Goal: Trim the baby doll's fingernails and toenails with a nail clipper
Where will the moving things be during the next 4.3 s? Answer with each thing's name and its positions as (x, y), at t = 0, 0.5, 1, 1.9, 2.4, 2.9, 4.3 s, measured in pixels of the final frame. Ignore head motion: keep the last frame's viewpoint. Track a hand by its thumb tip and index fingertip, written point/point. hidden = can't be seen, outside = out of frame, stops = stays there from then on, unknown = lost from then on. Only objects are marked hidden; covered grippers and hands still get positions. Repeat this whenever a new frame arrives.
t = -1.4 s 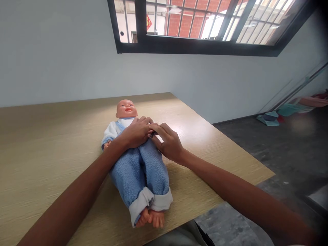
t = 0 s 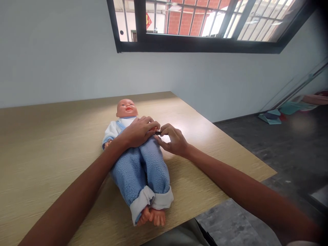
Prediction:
metal nail clipper: (159, 133) (167, 120) (165, 123) (166, 130) (164, 131) (165, 130) (166, 126)
right hand: (156, 138)/(162, 136) (163, 125)/(170, 117) (164, 129)/(165, 121) (170, 131)/(161, 127) (169, 134)/(162, 127) (168, 132)/(163, 128) (170, 129)/(169, 121)

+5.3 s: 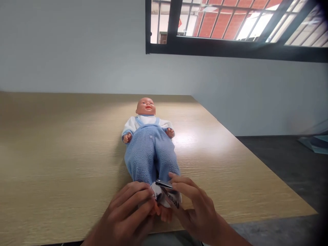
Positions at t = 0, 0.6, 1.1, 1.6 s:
metal nail clipper: (167, 191) (171, 191) (169, 174) hidden
baby doll in blue overalls: (150, 147) (144, 145) (145, 143) (143, 146)
left hand: (152, 210)/(161, 206) (152, 193)/(156, 192) (151, 189)/(154, 193) (155, 194)/(154, 192)
right hand: (173, 204)/(172, 188) (177, 203)/(182, 192) (183, 190)/(171, 159) unknown

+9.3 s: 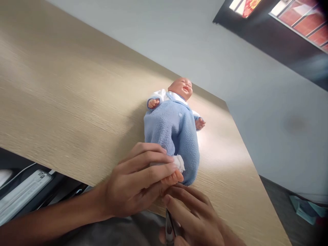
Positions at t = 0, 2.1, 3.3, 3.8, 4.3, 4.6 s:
metal nail clipper: (170, 227) (186, 195) (181, 198) (178, 198) (176, 198) (173, 194)
left hand: (171, 178)/(178, 174) (171, 168)/(183, 165) (168, 170)/(183, 169) (166, 170)/(180, 173) stops
right hand: (185, 230)/(163, 200) (204, 203)/(185, 210) (193, 198)/(179, 203) unknown

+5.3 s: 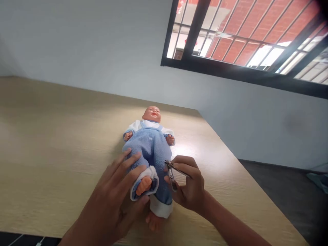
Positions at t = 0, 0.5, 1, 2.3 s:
metal nail clipper: (171, 174) (167, 170) (164, 171) outside
left hand: (141, 192)/(147, 169) (135, 199)/(148, 193) (144, 216)/(148, 197) (150, 218)/(163, 214)
right hand: (174, 177)/(178, 169) (169, 171)/(166, 165) (164, 173)/(163, 169) outside

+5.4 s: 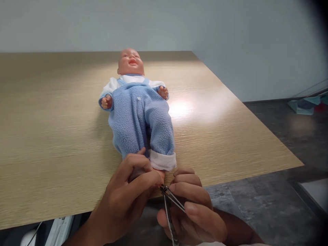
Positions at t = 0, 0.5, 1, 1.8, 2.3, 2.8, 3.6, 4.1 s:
metal nail clipper: (172, 207) (174, 206) (177, 205) (148, 209) (131, 210) (187, 181) hidden hidden
left hand: (149, 179)/(160, 183) (151, 180)/(162, 182) (152, 180)/(162, 180) (151, 182)/(161, 179) (148, 188)/(157, 179) (149, 177)/(157, 169) (147, 179)/(160, 175) (147, 181)/(159, 174)

